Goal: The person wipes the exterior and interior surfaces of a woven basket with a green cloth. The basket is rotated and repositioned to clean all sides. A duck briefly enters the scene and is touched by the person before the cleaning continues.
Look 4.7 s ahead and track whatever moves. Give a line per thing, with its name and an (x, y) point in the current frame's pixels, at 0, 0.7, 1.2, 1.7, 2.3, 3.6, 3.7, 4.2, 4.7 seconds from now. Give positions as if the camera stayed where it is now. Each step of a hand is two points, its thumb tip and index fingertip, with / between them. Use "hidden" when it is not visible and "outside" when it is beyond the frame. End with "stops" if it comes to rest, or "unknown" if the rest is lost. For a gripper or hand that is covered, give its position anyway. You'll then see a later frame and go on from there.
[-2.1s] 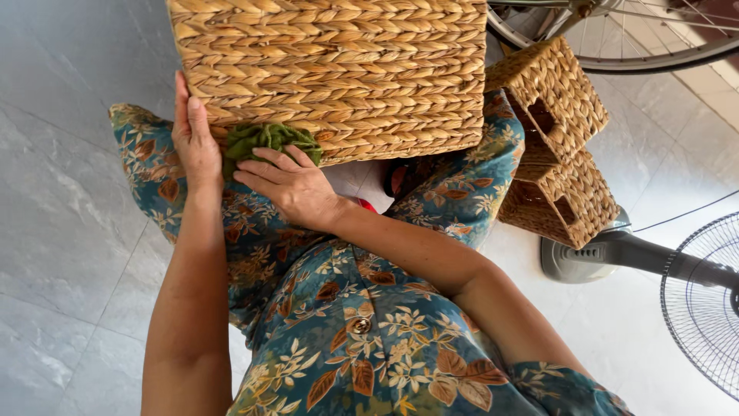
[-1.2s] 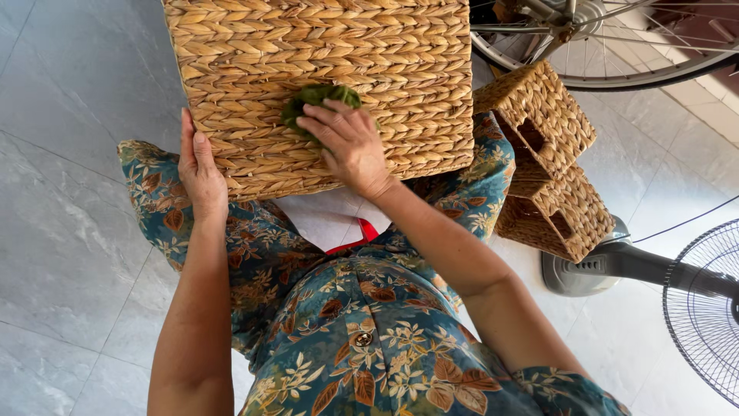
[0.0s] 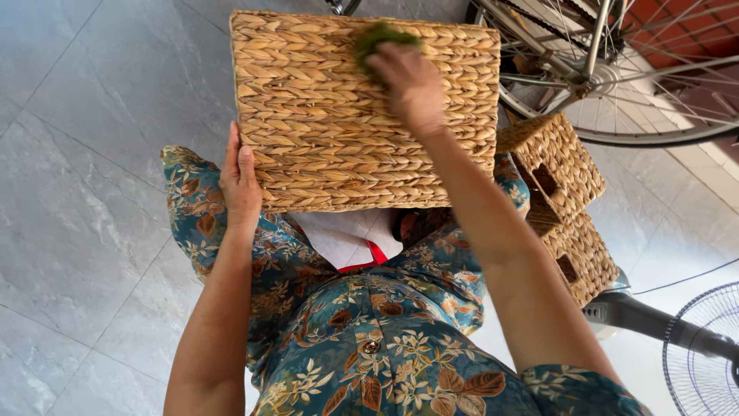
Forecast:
large woven basket: (365, 113) (367, 117) (373, 120) (369, 121) (367, 114) (365, 134) (366, 129) (365, 139) (368, 191)
green cloth: (383, 49) (308, 44) (372, 92) (277, 170) (470, 158) (492, 224) (505, 222) (502, 216) (511, 245)
left hand: (246, 146)/(233, 122) (243, 149)/(233, 127) (247, 148)/(236, 125) (229, 146)/(234, 123) (238, 122)/(217, 94) (169, 140)/(198, 136) (176, 123)/(200, 118) (176, 68)/(193, 75) (246, 147)/(243, 135)
right hand: (393, 74)/(375, 59) (310, 76)/(284, 56) (394, 112)/(370, 112) (287, 213)/(260, 203) (493, 188)/(477, 169) (513, 210)/(503, 188) (529, 211)/(518, 187) (522, 208)/(510, 181) (523, 217)/(512, 190)

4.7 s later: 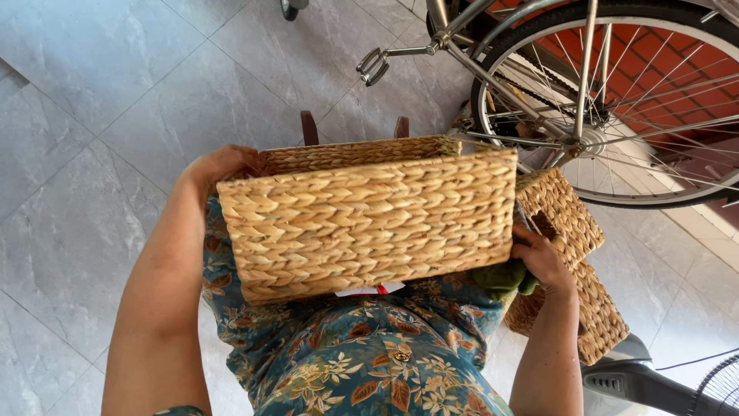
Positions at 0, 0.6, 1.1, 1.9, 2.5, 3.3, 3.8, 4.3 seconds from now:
large woven basket: (369, 217) (352, 164) (340, 176) (379, 169) (393, 175) (393, 177) (387, 174) (395, 176)
green cloth: (503, 277) (514, 264) (497, 215) (510, 236) (314, 201) (330, 189) (472, 184) (305, 238)
left hand: (263, 171)/(261, 162) (228, 151)/(202, 96) (245, 222)/(219, 183) (235, 188)/(219, 169) (239, 230)/(216, 222) (250, 231)/(226, 224) stops
right hand: (513, 251)/(504, 226) (530, 248)/(517, 224) (527, 207)/(510, 173) (536, 246)/(548, 212) (322, 238)/(298, 213) (321, 228)/(312, 205) (471, 209)/(463, 185) (320, 277)/(299, 255)

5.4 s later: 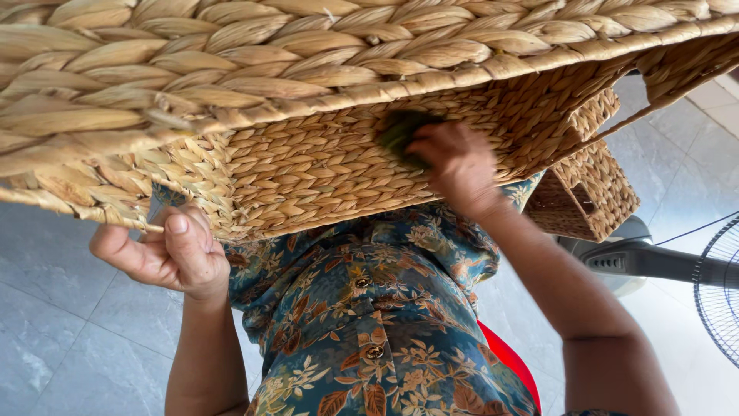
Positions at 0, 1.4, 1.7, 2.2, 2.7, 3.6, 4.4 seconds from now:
large woven basket: (358, 104) (358, 89) (371, 88) (384, 104) (394, 102) (415, 89) (359, 76)
green cloth: (410, 138) (299, 118) (293, 146) (384, 118) (343, 147) (353, 198) (331, 165)
left hand: (174, 213)/(140, 223) (180, 233)/(135, 224) (184, 247)/(149, 238) (184, 251)/(144, 232) (177, 254)/(141, 238) (183, 255)/(142, 246) (180, 241)/(136, 238)
right hand: (439, 160)/(415, 146) (293, 162)/(306, 141) (327, 178)/(295, 152) (381, 153)/(382, 120) (379, 176)/(349, 152) (395, 215)/(359, 204) (364, 194)/(329, 170)

